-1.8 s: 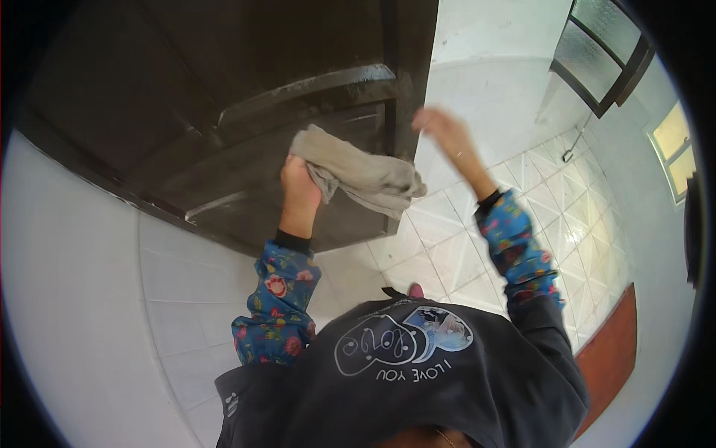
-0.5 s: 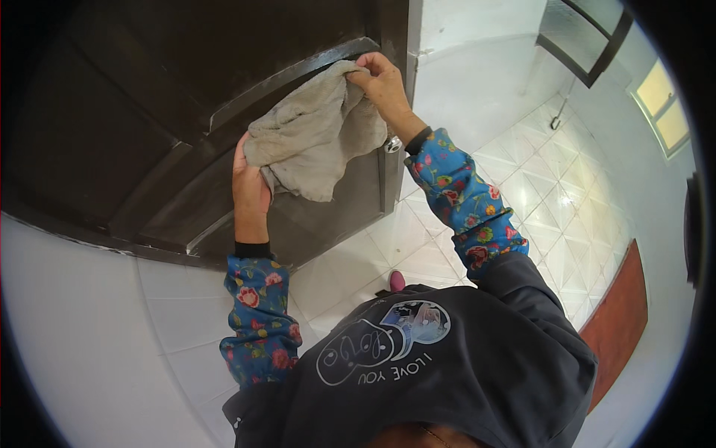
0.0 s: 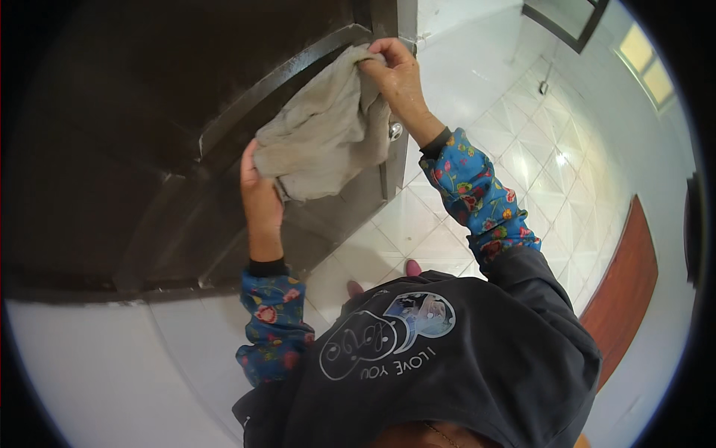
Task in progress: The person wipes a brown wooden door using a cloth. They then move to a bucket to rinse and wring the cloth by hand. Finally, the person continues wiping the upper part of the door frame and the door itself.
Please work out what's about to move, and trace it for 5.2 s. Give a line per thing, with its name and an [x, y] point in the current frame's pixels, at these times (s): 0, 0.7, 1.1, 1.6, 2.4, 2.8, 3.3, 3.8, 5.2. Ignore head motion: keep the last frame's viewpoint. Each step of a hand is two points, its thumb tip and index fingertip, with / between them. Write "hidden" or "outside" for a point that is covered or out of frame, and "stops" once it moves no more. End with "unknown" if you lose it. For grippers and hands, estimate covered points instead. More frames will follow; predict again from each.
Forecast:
grey-beige cleaning cloth: [322, 125] [299, 152] [313, 114] [287, 134] [309, 129] [335, 105] [275, 148] [337, 102] [314, 112]
dark brown wooden door: [218, 151] [194, 159] [189, 160] [173, 171] [175, 170] [177, 167] [182, 170] [189, 172] [189, 172]
left hand: [274, 159]/[261, 135] [273, 139]/[275, 123] [271, 147]/[275, 130] [239, 149]/[235, 130] [255, 156]/[255, 138] [179, 95]/[164, 67] [155, 100]/[155, 78] [151, 105]/[149, 83] [155, 102]/[158, 78]
right hand: [366, 60]/[368, 52] [272, 98]/[269, 85] [332, 41]/[347, 24] [305, 49]/[319, 33] [293, 53]/[306, 39] [341, 21]/[356, 11] [257, 79]/[258, 66] [281, 65]/[284, 53] [281, 62]/[277, 58]

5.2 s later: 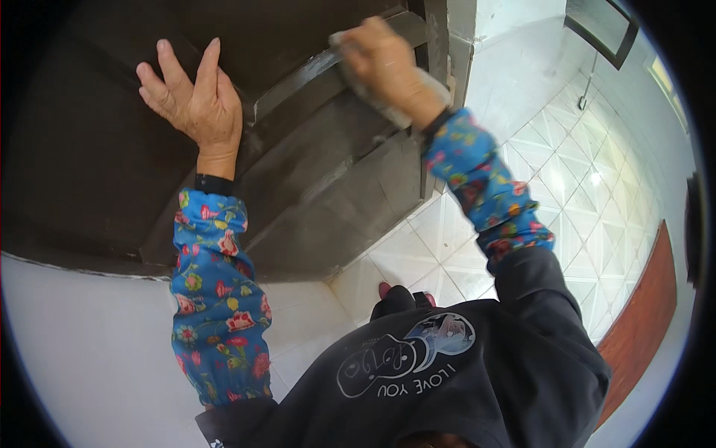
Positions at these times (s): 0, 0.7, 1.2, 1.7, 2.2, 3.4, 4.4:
grey-beige cleaning cloth: [380, 99] [309, 165] [315, 181] [305, 174] [315, 160] [364, 144] [361, 136]
left hand: [216, 67]/[222, 42] [177, 31]/outside [191, 23]/outside [210, 22]/[218, 0] [208, 5]/outside [193, 27]/outside [214, 28]/outside
right hand: [350, 45]/[346, 42] [283, 111]/[282, 101] [290, 137]/[291, 124] [281, 128]/[276, 120] [276, 101]/[272, 99] [354, 77]/[367, 63] [300, 112]/[294, 98]

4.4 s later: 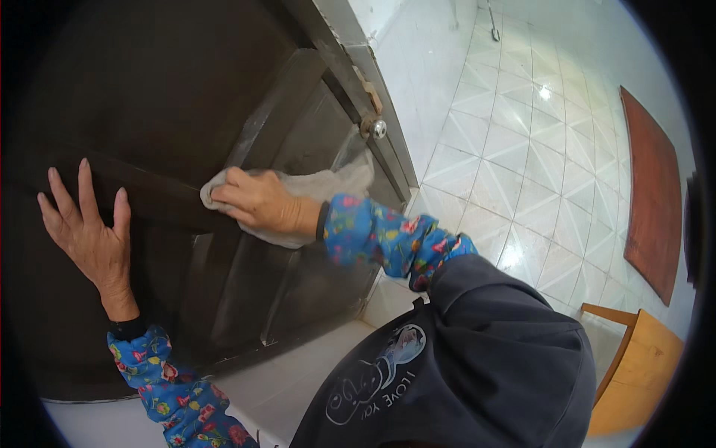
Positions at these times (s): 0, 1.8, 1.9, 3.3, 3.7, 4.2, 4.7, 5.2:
grey-beige cleaning cloth: [293, 202] [252, 95] [235, 123] [255, 183] [125, 148] [191, 213] [78, 193] [200, 321]
left hand: [117, 183]/[88, 155] [186, 209]/[144, 214] [184, 210]/[142, 217] [190, 213]/[154, 216] [199, 216]/[166, 216] [216, 188]/[183, 186] [237, 271]/[213, 266] [221, 316]/[202, 321]
right hand: [230, 209]/[218, 200] [277, 105]/[264, 94] [265, 130]/[250, 125] [254, 157]/[230, 162] [97, 106]/[64, 115] [183, 149]/[148, 162] unknown

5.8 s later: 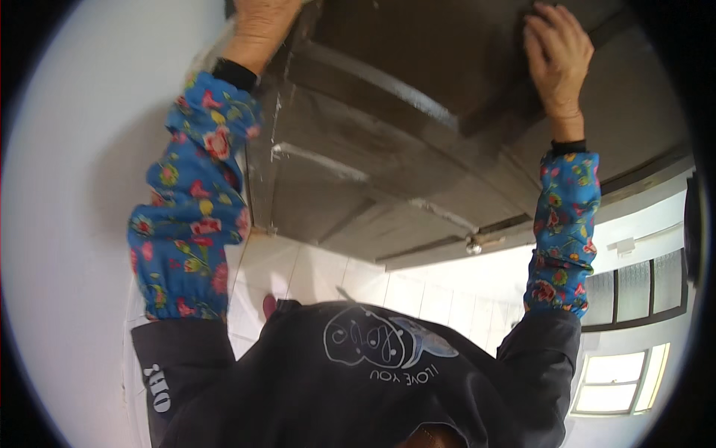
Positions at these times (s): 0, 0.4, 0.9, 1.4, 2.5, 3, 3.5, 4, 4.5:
grey-beige cleaning cloth: [215, 56] [254, 139] [267, 114] [271, 122] [280, 106] [328, 128] [303, 122] [396, 177] [396, 152]
left hand: outside [268, 141]/[251, 130] [321, 45]/[293, 27] [300, 118]/[283, 107] [276, 104]/[255, 104] [320, 119]/[305, 118] [291, 103]/[266, 102] [413, 141]/[404, 140] [380, 130]/[370, 128]

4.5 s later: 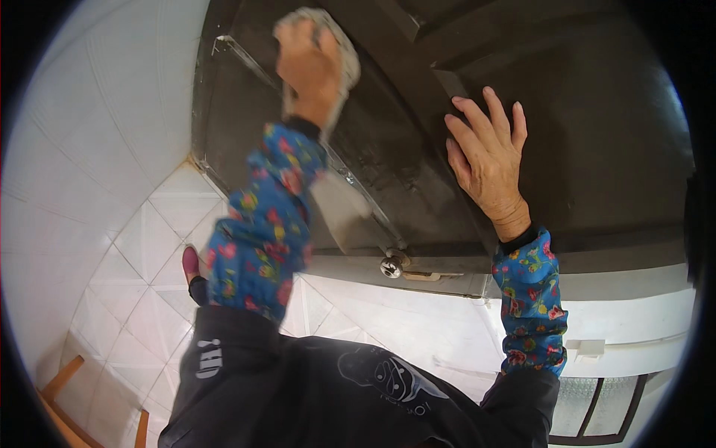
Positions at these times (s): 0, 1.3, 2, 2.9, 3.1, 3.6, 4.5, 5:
grey-beige cleaning cloth: [338, 73] [357, 162] [440, 209] [464, 254] [470, 246] [371, 62] [270, 1] [245, 45]
left hand: [329, 34]/[317, 27] [415, 140]/[406, 130] [429, 175]/[422, 167] [480, 247]/[474, 238] [475, 230]/[466, 224] [353, 30]/[347, 32] outside [242, 21]/[242, 12]
right hand: [459, 142]/[454, 122] [458, 141]/[456, 122] [458, 123]/[453, 114] [462, 139]/[459, 130] unknown

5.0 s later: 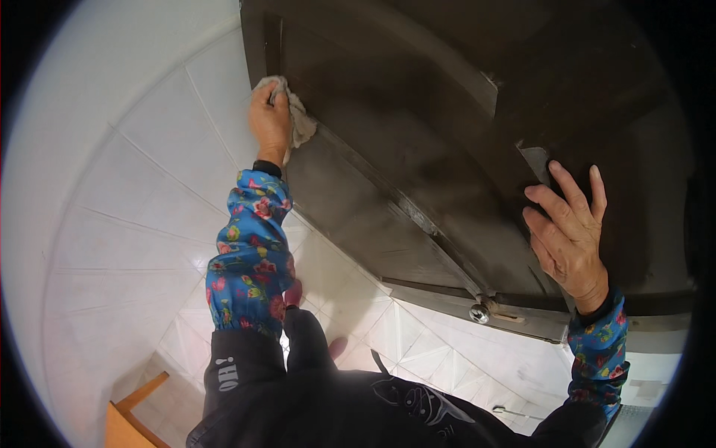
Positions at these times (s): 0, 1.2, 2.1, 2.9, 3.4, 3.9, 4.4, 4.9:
grey-beige cleaning cloth: [293, 114] [350, 185] [422, 244] [341, 183] [306, 165] [303, 148] [422, 229] [327, 125]
left hand: [280, 90]/[275, 80] [339, 153]/[331, 142] [422, 227]/[422, 214] [349, 164]/[335, 152] [288, 114]/[278, 112] [308, 129]/[295, 121] [403, 177]/[385, 173] [292, 79]/[281, 74]

